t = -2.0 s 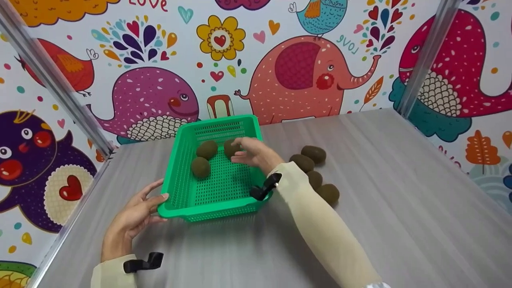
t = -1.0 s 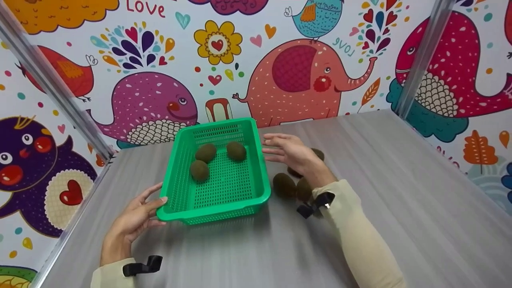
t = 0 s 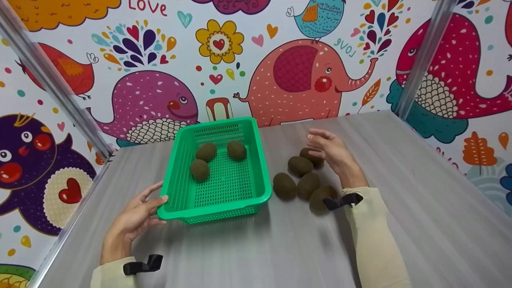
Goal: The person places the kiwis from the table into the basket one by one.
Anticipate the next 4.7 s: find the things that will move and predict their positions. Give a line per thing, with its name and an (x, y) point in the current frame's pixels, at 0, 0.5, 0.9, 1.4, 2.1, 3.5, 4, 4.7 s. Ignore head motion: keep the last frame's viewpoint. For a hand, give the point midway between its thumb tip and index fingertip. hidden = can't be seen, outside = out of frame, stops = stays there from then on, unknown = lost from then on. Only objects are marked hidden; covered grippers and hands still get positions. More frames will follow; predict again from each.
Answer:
brown kiwi: (311, 157) (311, 157) (311, 157) (312, 156) (315, 156) (303, 135) (293, 133) (266, 107)
right hand: (308, 137) (321, 139) (324, 148) (319, 154) (316, 157) (311, 133) (301, 127) (273, 102)

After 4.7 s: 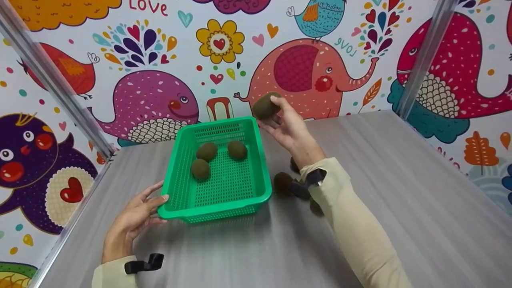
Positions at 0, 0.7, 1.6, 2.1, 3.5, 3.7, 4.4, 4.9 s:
brown kiwi: (266, 106) (239, 113) (224, 135) (217, 144) (218, 156) stops
right hand: (274, 102) (244, 107) (229, 129) (220, 138) (231, 150) (229, 148) (242, 133) (258, 134)

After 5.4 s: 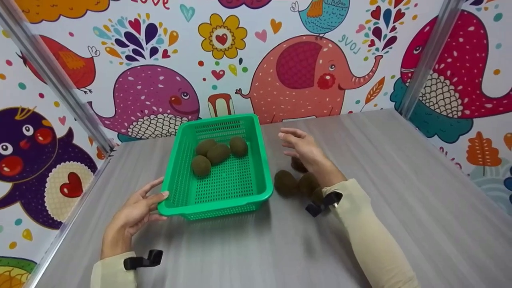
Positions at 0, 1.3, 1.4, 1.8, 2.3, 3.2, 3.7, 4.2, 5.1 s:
brown kiwi: (298, 164) (298, 164) (298, 164) (298, 164) (304, 161) (300, 148) (292, 138) (279, 134) (257, 133)
right hand: (280, 136) (311, 142) (312, 143) (307, 155) (304, 162) (298, 152) (289, 139) (275, 132) (248, 132)

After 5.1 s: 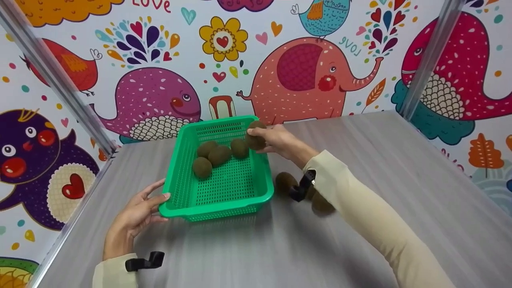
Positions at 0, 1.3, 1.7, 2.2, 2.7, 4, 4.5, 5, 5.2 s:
brown kiwi: (257, 135) (231, 150) (223, 159) (214, 172) (208, 181) (200, 185) stops
right hand: (248, 134) (230, 149) (225, 153) (215, 166) (218, 166) (234, 152) (253, 152) (271, 155) (276, 157)

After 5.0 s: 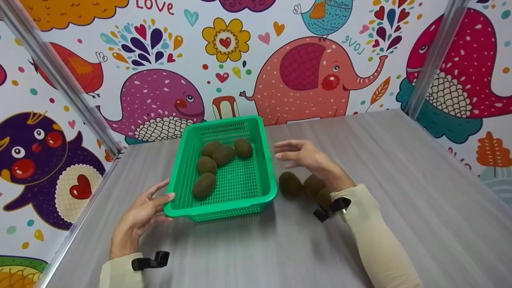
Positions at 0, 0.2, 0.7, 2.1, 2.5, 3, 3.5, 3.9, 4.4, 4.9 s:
brown kiwi: (290, 185) (290, 185) (290, 185) (289, 184) (287, 181) (287, 167) (286, 158) (285, 156) (279, 153) (266, 152)
right hand: (274, 155) (279, 157) (284, 167) (281, 182) (280, 181) (286, 165) (284, 156) (285, 152) (279, 150) (267, 148)

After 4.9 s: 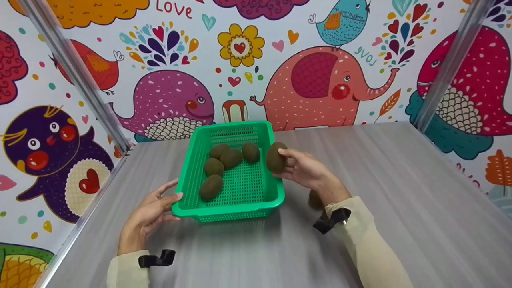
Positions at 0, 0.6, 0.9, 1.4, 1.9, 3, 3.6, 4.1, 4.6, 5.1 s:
brown kiwi: (277, 158) (258, 145) (250, 144) (243, 149) (241, 165) (240, 177) stops
right hand: (276, 154) (259, 139) (252, 137) (244, 142) (240, 160) (248, 155) (279, 165) (312, 160) (322, 164) (325, 171)

